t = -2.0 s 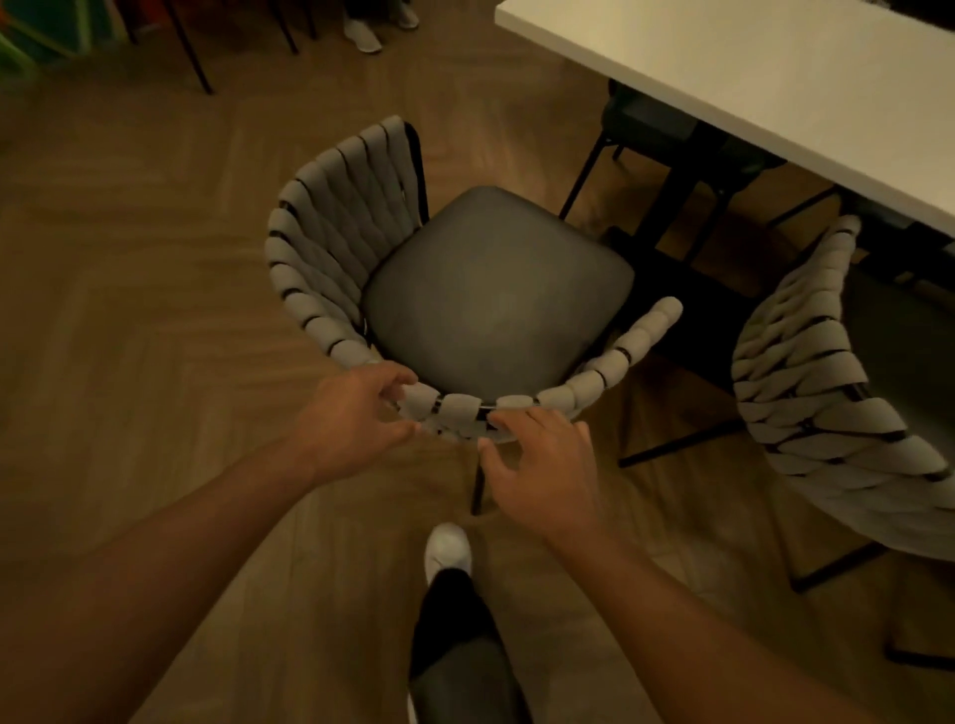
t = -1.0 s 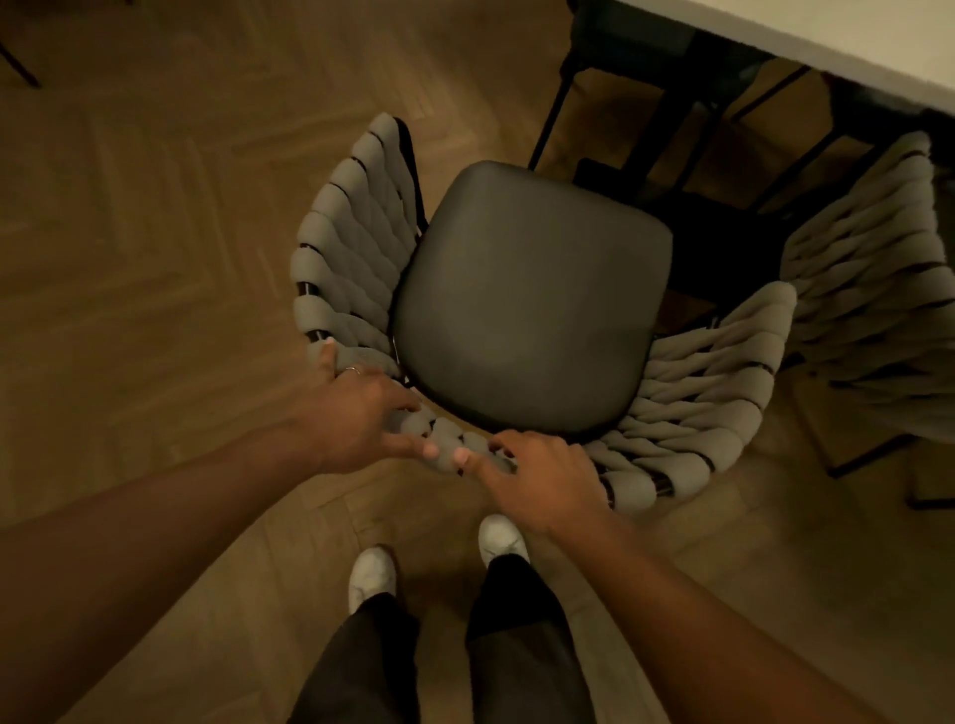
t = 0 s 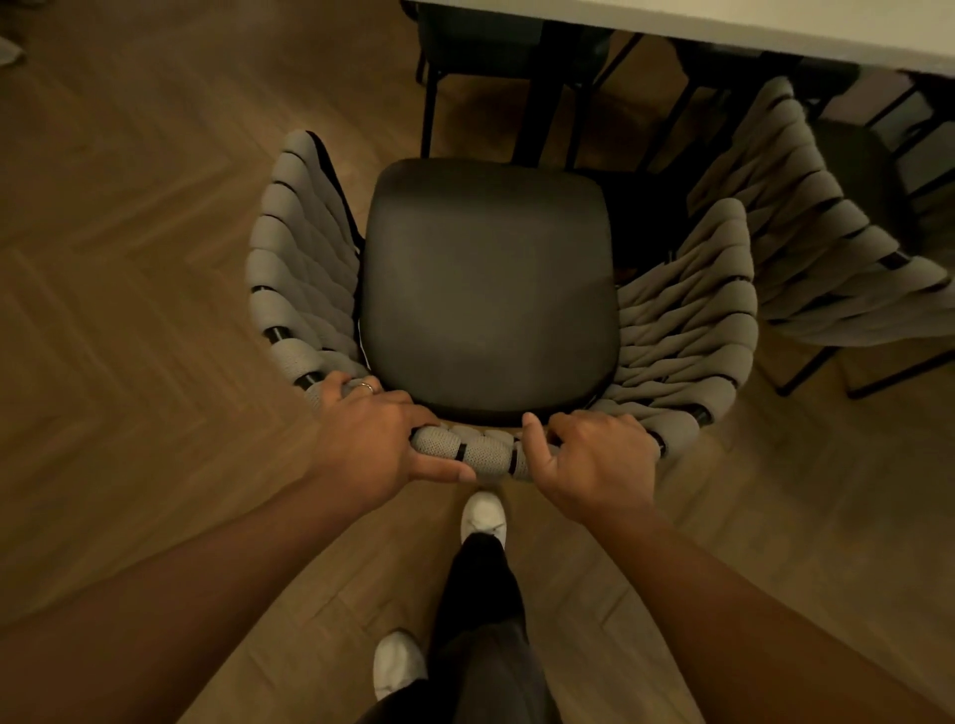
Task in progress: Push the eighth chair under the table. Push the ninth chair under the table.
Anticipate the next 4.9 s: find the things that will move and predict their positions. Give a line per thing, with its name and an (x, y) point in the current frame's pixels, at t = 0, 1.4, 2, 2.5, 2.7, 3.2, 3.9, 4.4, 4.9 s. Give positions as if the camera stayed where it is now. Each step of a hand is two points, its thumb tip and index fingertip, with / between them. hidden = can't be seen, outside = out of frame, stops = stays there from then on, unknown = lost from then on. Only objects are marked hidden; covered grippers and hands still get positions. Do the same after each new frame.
woven chair with grey seat: (489, 311) (503, 269) (497, 268) (507, 253) (509, 241) (518, 227) (522, 226) (552, 230) (552, 230)
left hand: (478, 469)/(441, 420) (584, 334)/(540, 367) (576, 369)/(531, 351) (601, 336)/(551, 326) (604, 314)/(553, 307) (619, 294)/(567, 292) (552, 256)/(542, 265) (341, 149)/(345, 155) (102, 16)/(111, 24)
right hand: (535, 415)/(564, 459) (691, 296)/(772, 254) (709, 288)/(741, 276) (721, 262)/(758, 244) (704, 248)/(752, 197) (614, 256)/(643, 300) (584, 252)/(602, 278) (399, 168)/(398, 176) (167, 40)/(180, 48)

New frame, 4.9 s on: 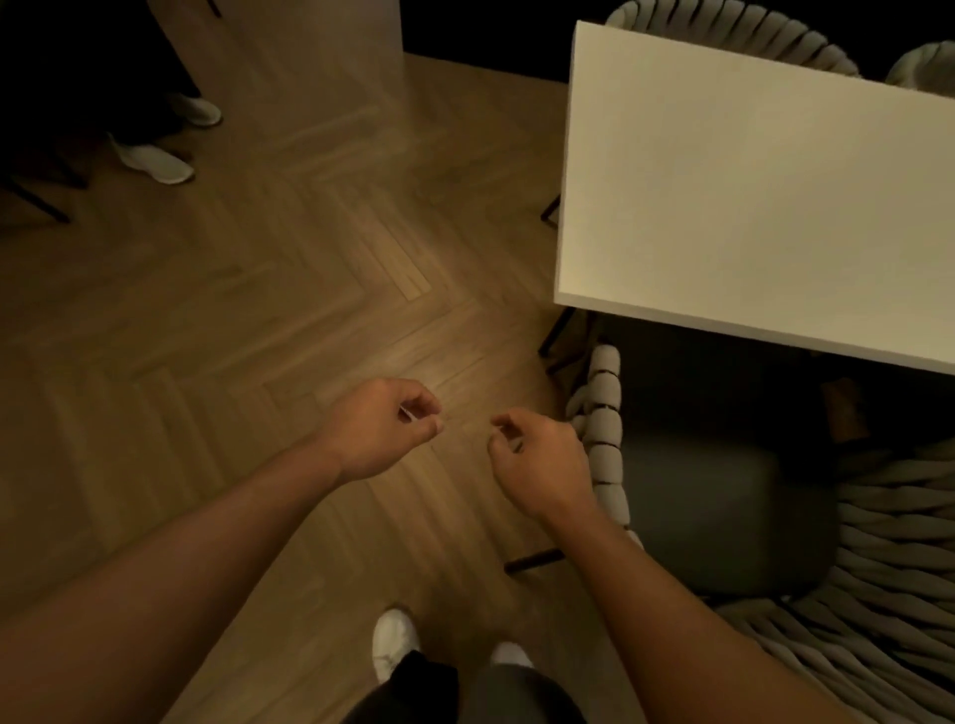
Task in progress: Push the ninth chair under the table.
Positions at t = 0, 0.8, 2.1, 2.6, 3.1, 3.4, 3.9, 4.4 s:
woven chair with teal seat: (731, 37) (731, 37) (731, 37) (731, 37) (731, 37) (727, 48) (713, 69) (703, 90)
left hand: (445, 420)/(443, 415) (404, 99)/(406, 105) outside outside outside outside outside/(736, 22) outside/(726, 32)
right hand: (491, 429)/(488, 415) (429, 139)/(431, 142) outside outside outside/(740, 30) outside/(729, 33) outside/(689, 29) outside/(675, 18)

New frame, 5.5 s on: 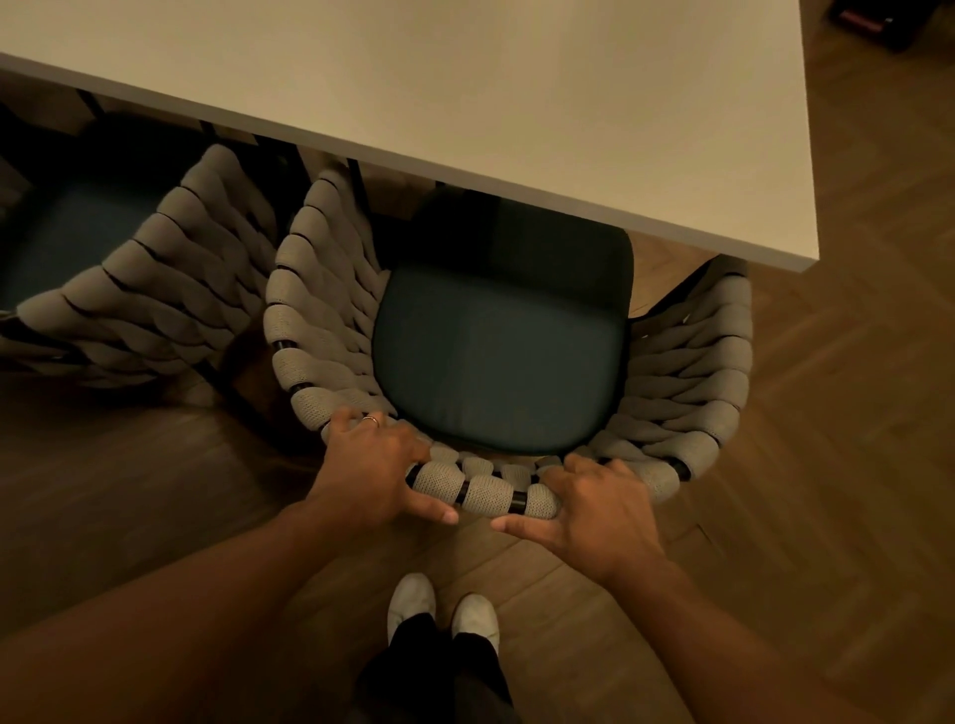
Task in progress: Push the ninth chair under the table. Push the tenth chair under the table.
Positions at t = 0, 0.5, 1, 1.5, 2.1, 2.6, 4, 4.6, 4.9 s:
woven chair with teal seat: (97, 246) (97, 246) (97, 246) (97, 246) (97, 246) (61, 239) (118, 262) (132, 270) (141, 271)
left hand: (464, 511)/(432, 452) (466, 530)/(429, 470) (444, 482)/(425, 459) (173, 405)/(178, 402) outside outside outside outside outside
right hand: (495, 517)/(551, 502) (493, 531)/(545, 505) (480, 520)/(519, 489) (260, 398)/(289, 389) outside outside outside outside outside

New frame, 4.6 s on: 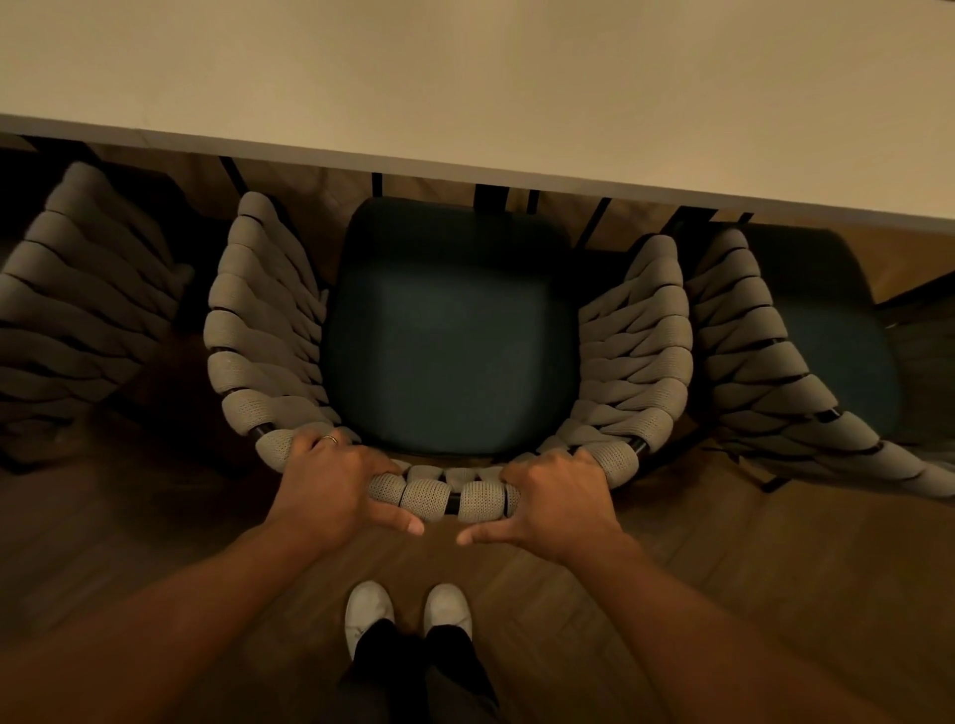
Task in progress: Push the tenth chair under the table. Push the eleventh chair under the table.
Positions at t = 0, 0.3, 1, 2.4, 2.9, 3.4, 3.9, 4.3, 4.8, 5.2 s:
woven chair with grey seat: (67, 299) (67, 299) (67, 299) (67, 299) (67, 299) outside outside outside outside outside
left hand: (429, 524)/(404, 461) (430, 527)/(404, 461) (431, 515)/(405, 469) outside outside outside outside outside outside outside
right hand: (459, 536)/(513, 493) (459, 538)/(511, 489) (461, 539)/(500, 481) outside outside outside outside outside outside outside

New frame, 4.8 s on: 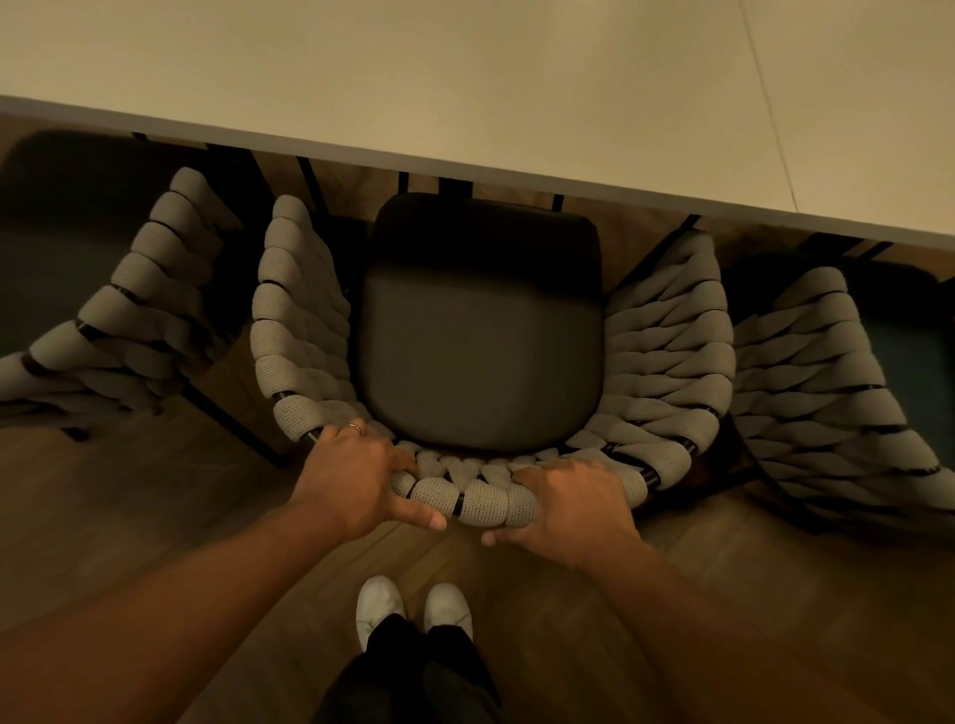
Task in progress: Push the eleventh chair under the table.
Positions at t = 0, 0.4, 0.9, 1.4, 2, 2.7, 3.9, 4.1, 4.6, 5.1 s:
woven chair with grey seat: (82, 284) (82, 284) (82, 284) (82, 284) (82, 284) (24, 276) outside outside outside outside
left hand: (447, 521)/(421, 466) (444, 505)/(418, 470) (309, 421)/(317, 416) outside outside outside outside outside outside outside
right hand: (482, 535)/(514, 476) (474, 542)/(505, 474) (387, 442)/(391, 443) (70, 440)/(82, 443) outside outside outside outside outside outside

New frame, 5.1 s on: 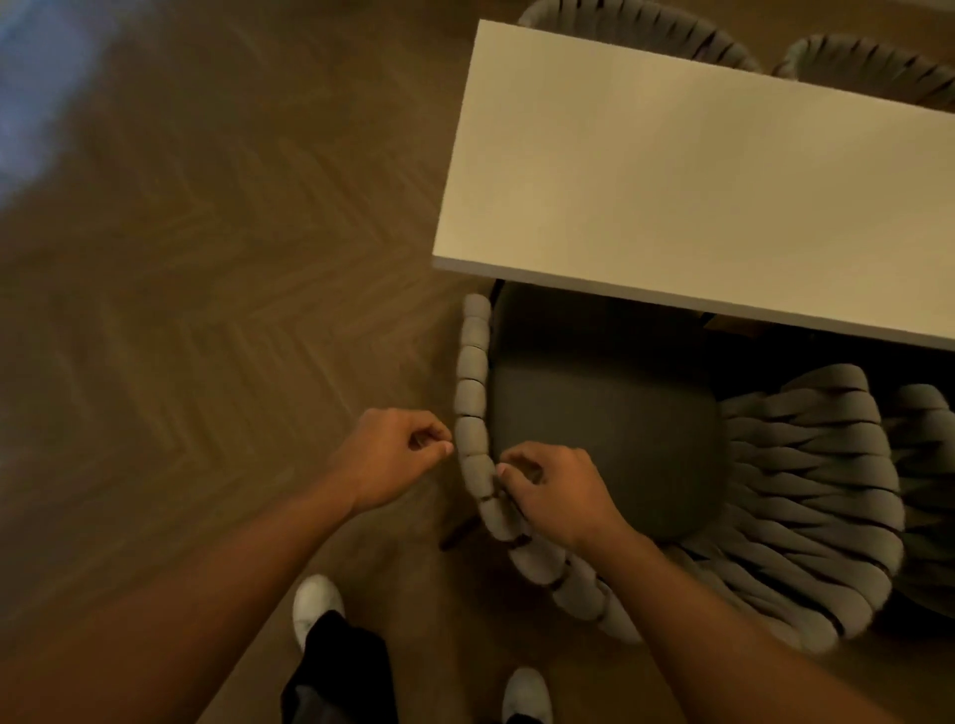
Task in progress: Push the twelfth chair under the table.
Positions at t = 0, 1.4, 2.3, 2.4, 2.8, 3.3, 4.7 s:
left hand: (447, 446)/(453, 441) (299, 35)/(302, 47) outside outside outside outside outside/(674, 13)
right hand: (498, 464)/(495, 465) (337, 85)/(337, 96) outside outside outside outside/(625, 7) outside/(616, 23)

